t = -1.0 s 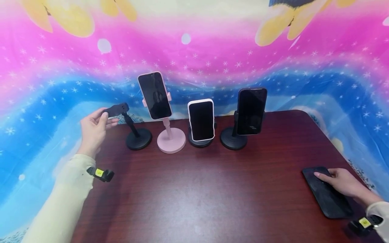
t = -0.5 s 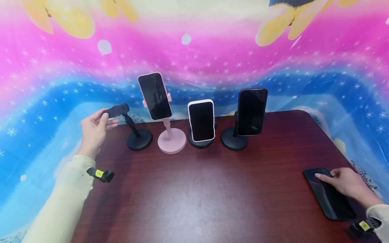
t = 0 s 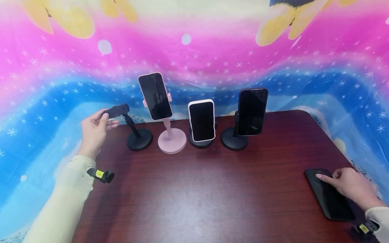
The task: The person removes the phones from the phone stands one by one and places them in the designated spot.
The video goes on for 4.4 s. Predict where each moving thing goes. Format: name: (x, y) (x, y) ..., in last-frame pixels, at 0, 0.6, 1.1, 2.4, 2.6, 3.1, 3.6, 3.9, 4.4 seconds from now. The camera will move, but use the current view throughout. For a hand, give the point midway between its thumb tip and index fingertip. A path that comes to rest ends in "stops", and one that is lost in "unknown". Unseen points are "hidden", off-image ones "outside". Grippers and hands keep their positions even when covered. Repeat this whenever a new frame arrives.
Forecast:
left hand: (112, 111) (112, 110) (111, 114) (138, 134) (140, 136) (145, 137) (149, 140) (150, 138) (152, 135)
right hand: (330, 180) (329, 180) (328, 174) (296, 173) (288, 173) (261, 170) (237, 168) (224, 168) (199, 161)

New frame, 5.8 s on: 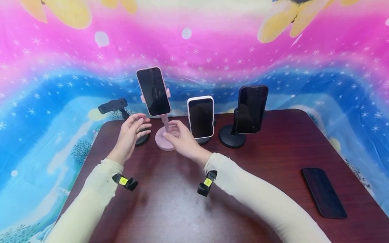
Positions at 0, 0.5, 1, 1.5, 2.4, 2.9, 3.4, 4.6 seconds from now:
phone in pink case: (153, 91) (153, 91) (153, 91) (153, 91) (151, 92) (147, 95) (147, 100) (185, 120)
pink phone stand: (166, 125) (166, 125) (166, 125) (166, 125) (161, 126) (159, 132) (161, 141) (189, 161)
left hand: (146, 117) (147, 113) (150, 108) (156, 107) (153, 107) (150, 112) (150, 120) (182, 144)
right hand: (168, 128) (167, 116) (166, 108) (167, 106) (163, 108) (160, 112) (161, 121) (196, 143)

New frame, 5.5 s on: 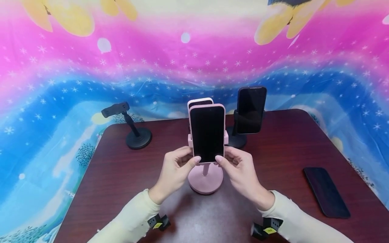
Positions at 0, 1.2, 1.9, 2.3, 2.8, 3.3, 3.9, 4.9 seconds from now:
left hand: (203, 158) (200, 158) (189, 149) (186, 141) (189, 137) (196, 137) stops
right hand: (217, 157) (214, 158) (229, 142) (228, 127) (218, 117) (206, 115) (203, 117) (206, 116)

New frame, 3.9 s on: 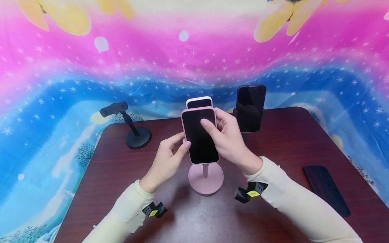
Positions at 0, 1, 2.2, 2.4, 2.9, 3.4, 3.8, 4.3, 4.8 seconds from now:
phone in pink case: (200, 136) (201, 136) (203, 135) (203, 135) (202, 134) (202, 134) (202, 127) stops
right hand: (201, 117) (205, 116) (206, 115) (206, 114) (205, 112) (205, 111) (205, 106) (205, 103) (204, 102)

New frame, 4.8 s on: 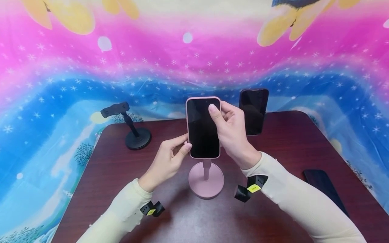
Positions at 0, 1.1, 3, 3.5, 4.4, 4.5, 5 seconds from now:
phone in pink case: (204, 128) (203, 126) (206, 111) (236, 84) (239, 96) (241, 97) (248, 108)
left hand: (197, 139) (197, 140) (196, 142) (197, 148) stops
right hand: (208, 105) (208, 102) (217, 83) (249, 53) (249, 66) (251, 67) (258, 79)

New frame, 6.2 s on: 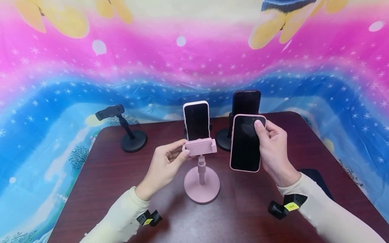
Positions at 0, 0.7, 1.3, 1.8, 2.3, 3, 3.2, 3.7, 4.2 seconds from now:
phone in pink case: (247, 143) (249, 152) (250, 160) (255, 167) (261, 171) (270, 174) (276, 175) (282, 179) (288, 184)
pink phone stand: (202, 169) (202, 169) (193, 167) (184, 166) (177, 161) (169, 153) (168, 151) (166, 144) (163, 141)
left hand: (192, 147) (192, 147) (184, 147) (173, 144) (163, 139) (155, 129) (152, 126) (150, 121) (146, 116)
right hand: (255, 120) (255, 131) (256, 140) (261, 147) (266, 151) (276, 155) (281, 156) (285, 159) (289, 164)

